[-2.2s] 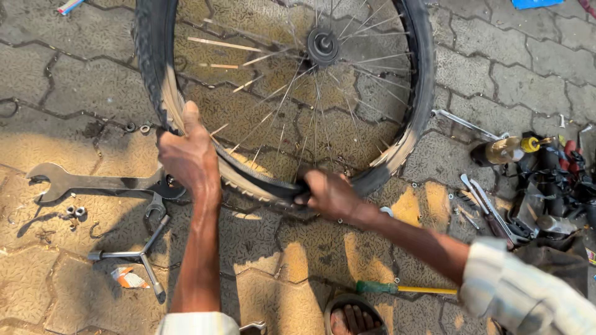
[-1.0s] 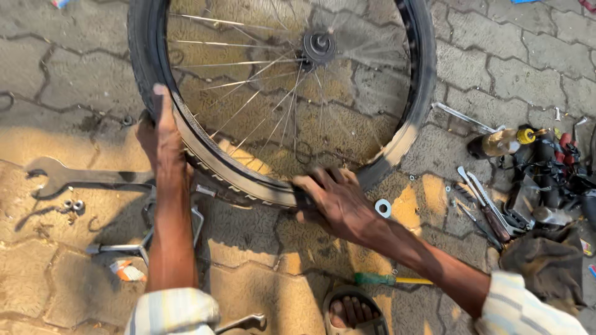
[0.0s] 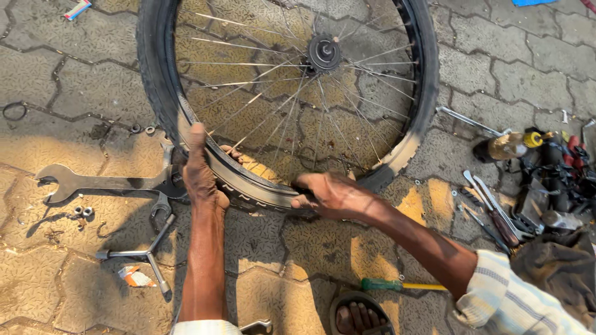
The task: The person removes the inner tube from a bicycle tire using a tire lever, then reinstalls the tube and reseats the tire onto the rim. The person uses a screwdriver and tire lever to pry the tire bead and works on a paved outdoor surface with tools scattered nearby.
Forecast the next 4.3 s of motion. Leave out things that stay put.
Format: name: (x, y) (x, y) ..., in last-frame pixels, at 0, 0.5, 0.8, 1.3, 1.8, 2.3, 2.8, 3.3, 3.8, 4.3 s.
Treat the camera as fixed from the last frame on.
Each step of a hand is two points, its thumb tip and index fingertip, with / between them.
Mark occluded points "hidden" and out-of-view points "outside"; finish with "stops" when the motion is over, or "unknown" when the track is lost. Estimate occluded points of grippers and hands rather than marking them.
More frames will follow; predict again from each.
bicycle wheel with black knobby tire: (323, 53) (317, 53) (322, 45) (317, 43) (322, 47) (326, 51) (323, 53) (331, 64) (328, 67) (330, 60)
left hand: (195, 128)/(218, 140) (197, 120)/(203, 132) (176, 92)/(185, 102) (210, 138)/(228, 149) (208, 123)/(209, 147) (190, 116)/(200, 125) (209, 136)/(227, 148) (203, 114)/(195, 125) (212, 161)/(217, 163) (226, 160)/(226, 164)
right hand: (296, 200)/(306, 185) (288, 201)/(294, 185) (316, 194)/(324, 171) (294, 200)/(301, 179) (281, 191)/(293, 184) (301, 195)/(303, 175) (291, 206)/(292, 189) (297, 194)/(291, 186) (289, 212)/(287, 199) (277, 203)/(281, 190)

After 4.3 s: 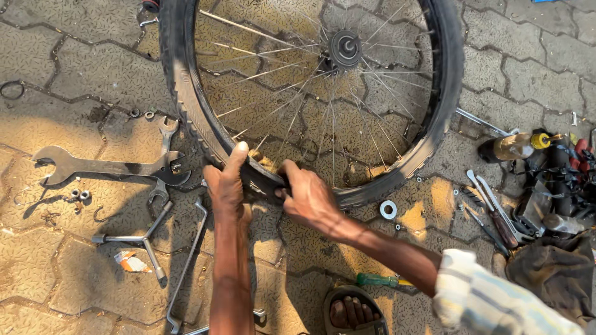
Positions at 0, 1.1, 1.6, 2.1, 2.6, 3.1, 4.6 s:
flat screwdriver with brown handle: (494, 211) (494, 211) (494, 211) (494, 211) (494, 211) (494, 211) (518, 221)
left hand: (233, 146)/(232, 150) (226, 147)/(245, 147) (238, 148)/(201, 166) (220, 134)/(234, 157) (216, 146)/(244, 151) (240, 129)/(209, 144) (291, 174)/(294, 186)
right hand: (281, 193)/(286, 179) (287, 190)/(291, 170) (271, 190)/(282, 174) (291, 179)/(303, 180) (275, 196)/(274, 171) (283, 186)/(284, 163) (502, 225)/(505, 224)

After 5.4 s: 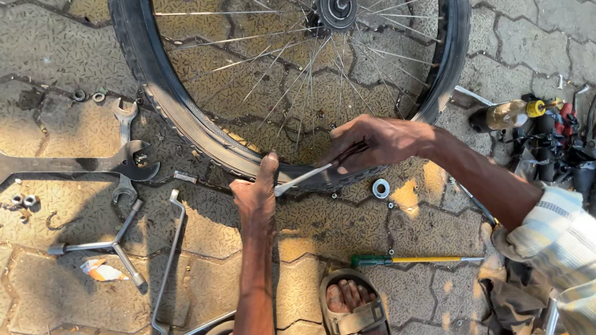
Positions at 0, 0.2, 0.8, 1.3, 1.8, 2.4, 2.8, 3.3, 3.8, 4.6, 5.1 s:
bicycle wheel with black knobby tire: (335, 11) (336, 15) (337, 12) (346, 14) (333, 16) (335, 10) (344, 17) (348, 26) (337, 19) (348, 14) (339, 14)
flat screwdriver with brown handle: (332, 165) (346, 146) (325, 160) (318, 218) (380, 177) (326, 136) (299, 207) (349, 216) (339, 128) (319, 227) (334, 188)
left hand: (271, 159)/(264, 180) (274, 156)/(277, 181) (268, 159)/(254, 172) (232, 150)/(253, 153) (213, 131)/(204, 148) (268, 153)/(274, 156) (250, 152)/(265, 150) (222, 140)/(232, 159) (276, 152)/(266, 184) (253, 158)/(262, 154) (232, 156)/(236, 160)
right hand: (348, 171)/(325, 164) (358, 158)/(337, 148) (330, 170)/(320, 164) (338, 234)/(323, 219) (370, 186)/(358, 164) (326, 139)/(327, 150) (298, 231)/(283, 208) (341, 220)/(324, 204) (339, 134)/(326, 145) (309, 233)/(307, 198) (356, 191)/(321, 179)

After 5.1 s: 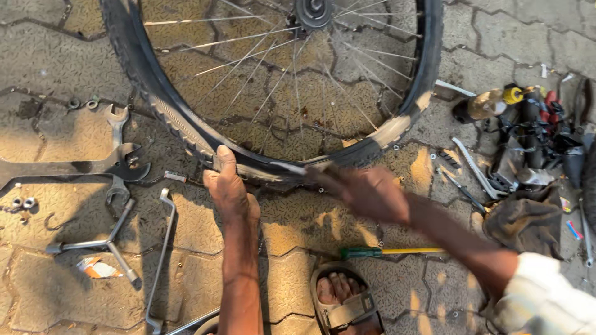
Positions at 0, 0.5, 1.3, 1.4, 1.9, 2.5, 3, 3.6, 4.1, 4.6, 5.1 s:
bicycle wheel with black knobby tire: (313, 11) (313, 14) (316, 13) (316, 11) (315, 16) (324, 15) (325, 15) (333, 8) (324, 22) (328, 24) (339, 21)
flat screwdriver with brown handle: (312, 173) (334, 133) (293, 183) (297, 199) (311, 169) (329, 120) (308, 156) (326, 174) (330, 123) (298, 119) (303, 202)
left hand: (220, 149)/(224, 154) (255, 143)/(244, 170) (254, 144)/(243, 151) (250, 143)/(243, 151) (220, 139)/(224, 150) (267, 141)/(260, 161) (267, 143)/(255, 159) (263, 137)/(235, 152) (256, 138)/(258, 160) (263, 138)/(267, 163) (258, 137)/(251, 147)
right hand: (339, 179)/(305, 169) (339, 139)/(325, 139) (286, 197)/(278, 182) (291, 214)/(285, 192) (330, 178)/(312, 160) (329, 120)/(318, 125) (313, 188)/(304, 167) (348, 183)/(331, 172) (334, 128)/(318, 127) (296, 123)/(293, 123) (299, 232)/(293, 207)

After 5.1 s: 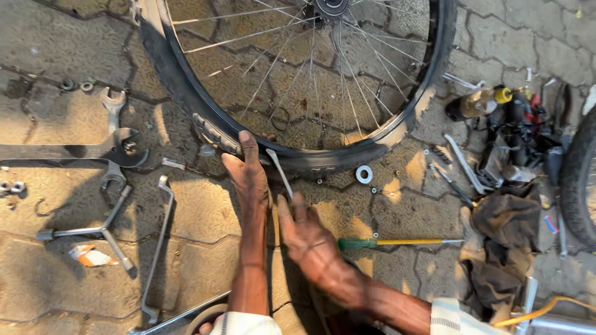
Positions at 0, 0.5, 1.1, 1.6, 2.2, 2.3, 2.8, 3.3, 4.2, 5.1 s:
bicycle wheel with black knobby tire: (331, 5) outside outside outside outside outside outside (339, 2) outside outside
flat screwdriver with brown handle: (292, 195) (340, 144) (310, 113) (289, 167) (331, 172) (293, 226) stops
left hand: (245, 129)/(237, 139) (225, 121)/(214, 124) (205, 114)/(228, 132) (206, 113)/(220, 126) (186, 88)/(187, 97) (218, 101)/(193, 110) (240, 128)/(238, 120) (251, 115)/(214, 141) (257, 98)/(257, 118) (240, 92)/(252, 118)
right hand: (289, 227)/(282, 202) (344, 152)/(336, 143) (309, 104)/(308, 107) (292, 219)/(283, 206) (347, 173)/(343, 157) (323, 161)/(318, 138) (265, 151)/(293, 143) (283, 168)/(285, 140) (308, 110)/(301, 98) (288, 115)/(285, 101)

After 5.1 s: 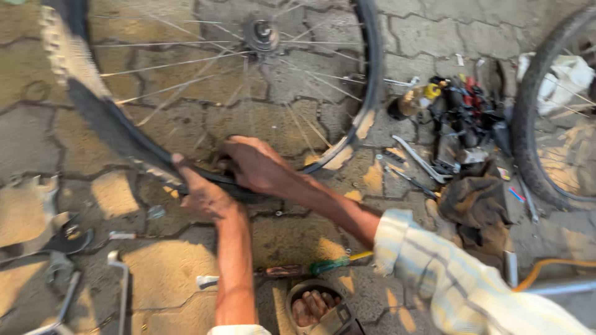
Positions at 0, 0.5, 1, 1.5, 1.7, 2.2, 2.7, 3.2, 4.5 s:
bicycle wheel with black knobby tire: (262, 36) (247, 20) (249, 34) (252, 33) (259, 27) (275, 16) (291, 5) (319, 8) (268, 3)
large silver washer: (321, 194) (321, 194) (321, 194) (338, 191) (351, 177) (357, 180) hidden hidden hidden
left hand: (174, 155)/(198, 173) (139, 66)/(146, 83) (126, 65)/(130, 81) (105, 60)/(111, 75) (106, 47)/(110, 64) outside/(140, 15) outside outside (170, 34)/(167, 42)
right hand: (227, 167)/(221, 154) (409, 124)/(449, 124) (359, 175)/(361, 171) (330, 191)/(331, 182) (346, 181)/(345, 164) (356, 185)/(354, 175) (335, 121)/(329, 120) (325, 96)/(324, 109) (439, 139)/(432, 131)

